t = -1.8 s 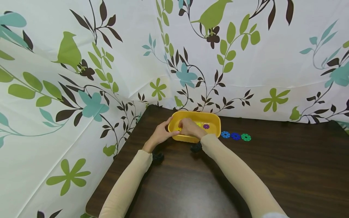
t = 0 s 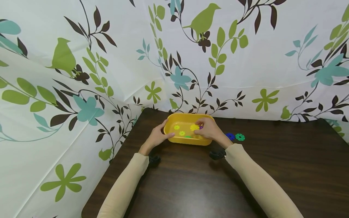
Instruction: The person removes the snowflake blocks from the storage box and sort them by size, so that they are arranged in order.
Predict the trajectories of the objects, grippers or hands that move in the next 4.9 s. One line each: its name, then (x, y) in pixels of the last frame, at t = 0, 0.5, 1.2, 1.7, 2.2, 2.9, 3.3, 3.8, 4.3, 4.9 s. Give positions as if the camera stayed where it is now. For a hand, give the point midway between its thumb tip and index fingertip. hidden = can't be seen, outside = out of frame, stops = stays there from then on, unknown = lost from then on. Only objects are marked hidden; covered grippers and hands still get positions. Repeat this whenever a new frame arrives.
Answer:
large yellow snowflake block: (195, 128) (204, 127) (223, 129) (236, 130) (248, 135) (250, 137) stops
right hand: (193, 129) (203, 129) (224, 132) (236, 132) (249, 136) (253, 138) (253, 138) (236, 126) (200, 131) (187, 137)

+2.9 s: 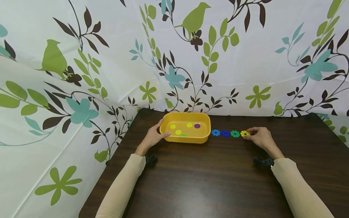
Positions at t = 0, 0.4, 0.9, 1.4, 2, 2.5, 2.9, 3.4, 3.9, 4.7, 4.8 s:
light green snowflake block: (184, 135) (184, 135) (184, 135) (184, 135) (184, 135) (183, 134) (185, 135) (188, 135) (187, 133) (194, 127) (196, 127)
right hand: (247, 135) (247, 134) (231, 123) (195, 129) (183, 136) (184, 136) (185, 137) (188, 137) (186, 135) (193, 128) (195, 128)

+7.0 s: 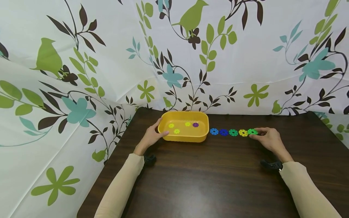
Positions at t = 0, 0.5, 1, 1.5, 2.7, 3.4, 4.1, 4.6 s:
right hand: (254, 133) (256, 134) (257, 134) (258, 134) (248, 127) (215, 119) (195, 124) (193, 127)

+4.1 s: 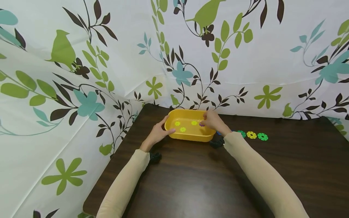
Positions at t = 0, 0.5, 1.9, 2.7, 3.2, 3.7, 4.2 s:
purple snowflake block: hidden hidden hidden (206, 119) (218, 120) (229, 122) (241, 127)
right hand: (202, 123) (201, 126) (200, 124) (205, 120) (217, 122) (229, 124) (242, 128)

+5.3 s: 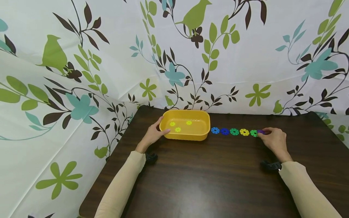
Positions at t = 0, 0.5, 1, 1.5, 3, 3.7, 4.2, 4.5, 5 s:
right hand: (263, 133) (266, 133) (267, 133) (268, 131) (198, 119) (190, 125) stops

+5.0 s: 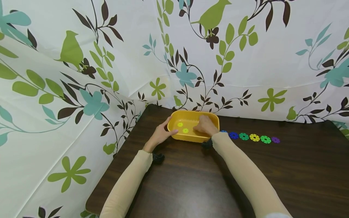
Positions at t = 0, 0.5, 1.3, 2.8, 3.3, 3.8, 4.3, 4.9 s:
small neon yellow snowflake block: hidden hidden hidden (228, 123) (250, 126) (264, 143) (245, 190) (245, 193)
right hand: (196, 127) (197, 128) (200, 125) (227, 124) (250, 128) (270, 135) unknown

